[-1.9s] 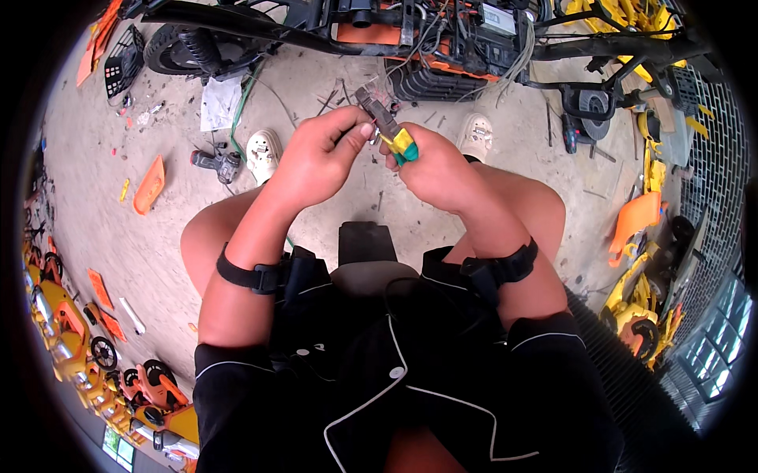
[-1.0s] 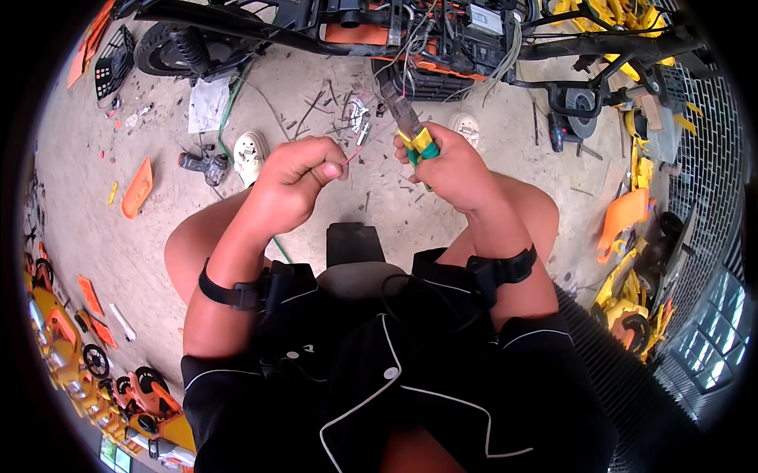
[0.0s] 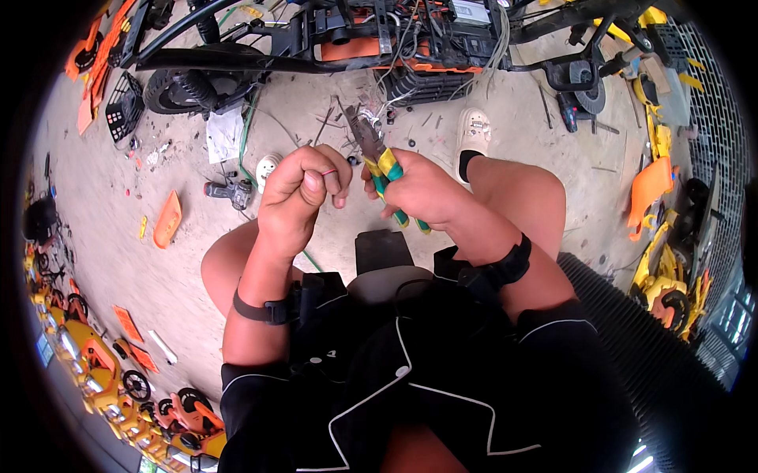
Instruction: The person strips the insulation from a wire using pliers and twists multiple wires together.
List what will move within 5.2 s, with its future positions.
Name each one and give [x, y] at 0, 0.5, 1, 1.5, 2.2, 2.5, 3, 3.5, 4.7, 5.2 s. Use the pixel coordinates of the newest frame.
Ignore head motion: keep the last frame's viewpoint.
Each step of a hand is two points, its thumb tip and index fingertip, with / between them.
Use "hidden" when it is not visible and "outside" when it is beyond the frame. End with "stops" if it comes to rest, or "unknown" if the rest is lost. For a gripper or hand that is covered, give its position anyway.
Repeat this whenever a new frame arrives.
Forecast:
green and yellow handled pliers: [381, 166] [392, 154] [405, 150] [484, 107] [391, 147] [387, 148] [391, 121] [375, 119] [418, 94] [388, 155]
thin insulated wire: [328, 173] [315, 185] [276, 190] [203, 184] [299, 113] [323, 106] [354, 111] [352, 136] [354, 112] [339, 104]
left hand: [315, 171]/[332, 189] [305, 184]/[319, 198] [257, 192]/[279, 209] [166, 197]/[181, 206] [296, 119]/[304, 119] [320, 121]/[327, 118] [361, 132]/[363, 123] [359, 143]/[353, 137] [345, 119]/[352, 127] [335, 111]/[339, 119]
right hand: [382, 189]/[365, 175] [398, 183]/[380, 160] [402, 183]/[385, 151] [467, 128]/[464, 104] [396, 180]/[365, 146] [391, 179]/[364, 156] [369, 120]/[363, 119] [354, 128]/[355, 125] [392, 109]/[391, 99] [390, 182]/[375, 163]

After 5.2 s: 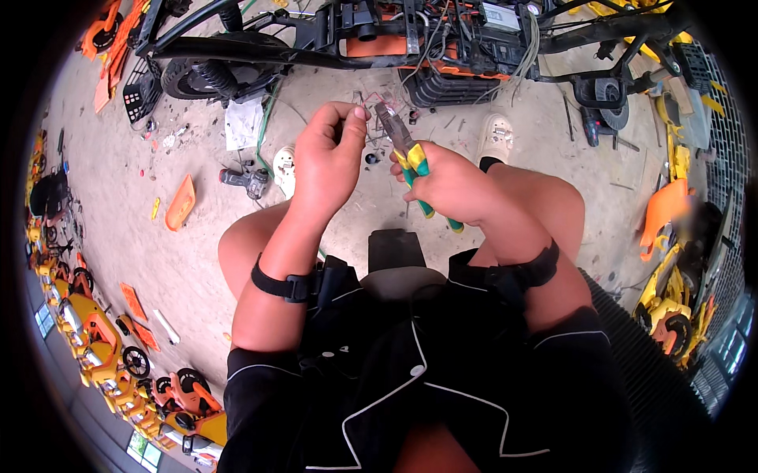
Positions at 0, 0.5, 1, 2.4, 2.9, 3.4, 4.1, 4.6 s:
green and yellow handled pliers: [411, 160] [405, 153] [406, 155] [396, 166] [397, 162] [469, 123] [404, 165] [408, 159]
thin insulated wire: [365, 105] [383, 127] [384, 137] [372, 137] [374, 139] [338, 137] [377, 135] [380, 135]
left hand: [361, 112]/[363, 120] [386, 135]/[381, 137] [382, 145]/[386, 151] [372, 146]/[362, 148] [376, 151]/[366, 151] [334, 147]/[333, 153] [375, 143]/[371, 143] [377, 144]/[371, 144]
right hand: [411, 188]/[397, 167] [400, 187]/[391, 163] [403, 181]/[389, 162] [394, 200]/[384, 175] [398, 190]/[388, 169] [451, 137]/[447, 114] [395, 203]/[385, 169] [406, 190]/[391, 164]

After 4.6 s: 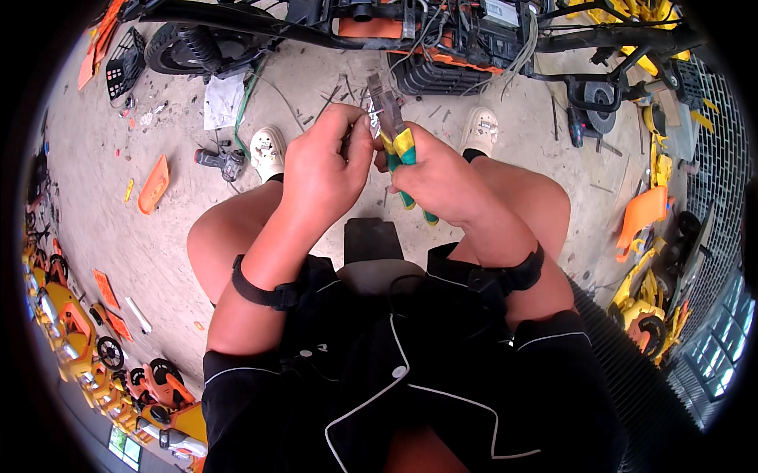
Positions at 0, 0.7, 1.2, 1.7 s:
green and yellow handled pliers: [398, 142] [435, 116] [430, 119] [442, 61]
thin insulated wire: [373, 114] [371, 125] [349, 85] [307, 35]
left hand: [369, 123]/[362, 123] [360, 129]/[358, 133] [331, 95]/[343, 108] [292, 45]/[307, 53]
right hand: [395, 175]/[379, 146] [427, 139]/[409, 118] [422, 140]/[408, 113] [430, 65]/[449, 56]

